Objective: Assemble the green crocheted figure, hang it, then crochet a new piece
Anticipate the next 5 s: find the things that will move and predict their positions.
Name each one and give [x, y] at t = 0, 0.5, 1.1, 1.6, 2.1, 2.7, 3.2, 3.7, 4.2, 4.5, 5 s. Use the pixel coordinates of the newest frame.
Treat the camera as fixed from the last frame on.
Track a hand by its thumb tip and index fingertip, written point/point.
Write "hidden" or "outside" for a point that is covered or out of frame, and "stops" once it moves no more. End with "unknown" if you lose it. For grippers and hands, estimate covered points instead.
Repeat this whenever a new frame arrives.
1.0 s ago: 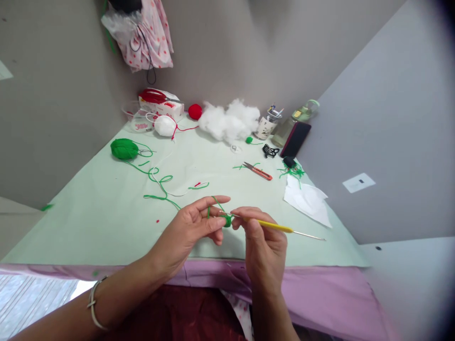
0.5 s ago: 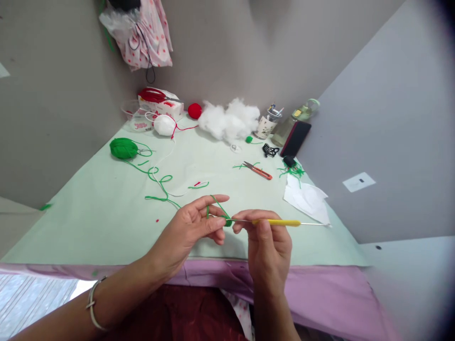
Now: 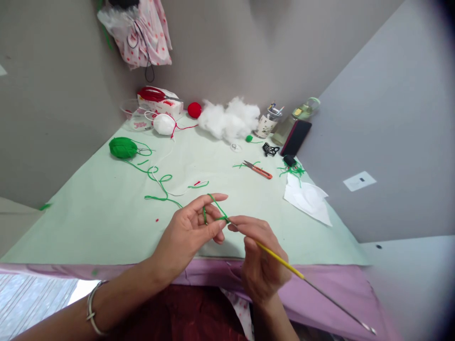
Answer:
yellow-handled crochet hook: [280, 260] [286, 240] [283, 230] [278, 221] [245, 275] [247, 263] [274, 226] [286, 248] [284, 228] [243, 261] [277, 220]
left hand: [231, 218]/[228, 197] [226, 215]/[230, 200] [226, 210]/[231, 200] [228, 213]/[229, 199] [230, 219]/[228, 196] [232, 216]/[233, 200] [227, 213]/[231, 201] [227, 215]/[229, 200] [228, 213]/[230, 195] [232, 213]/[232, 197] [232, 215]/[234, 201]
right hand: [244, 238]/[233, 229] [255, 228]/[242, 223] [251, 221]/[240, 217] [258, 219]/[245, 218] [230, 238]/[223, 226] [237, 230]/[230, 220] [249, 218]/[239, 217] [252, 232]/[237, 230] [255, 222]/[243, 218] [236, 231]/[229, 219] [257, 217]/[245, 215]

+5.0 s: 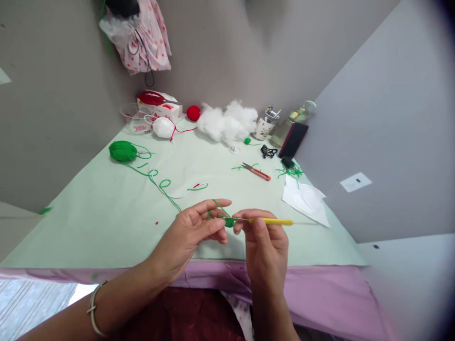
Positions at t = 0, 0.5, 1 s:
yellow-handled crochet hook: [274, 222] [274, 268] [263, 268]
left hand: [230, 216]/[233, 203] [227, 217]/[225, 197] [227, 218]/[220, 193]
right hand: [255, 218]/[243, 217] [245, 242]/[235, 234] [233, 241]/[226, 229]

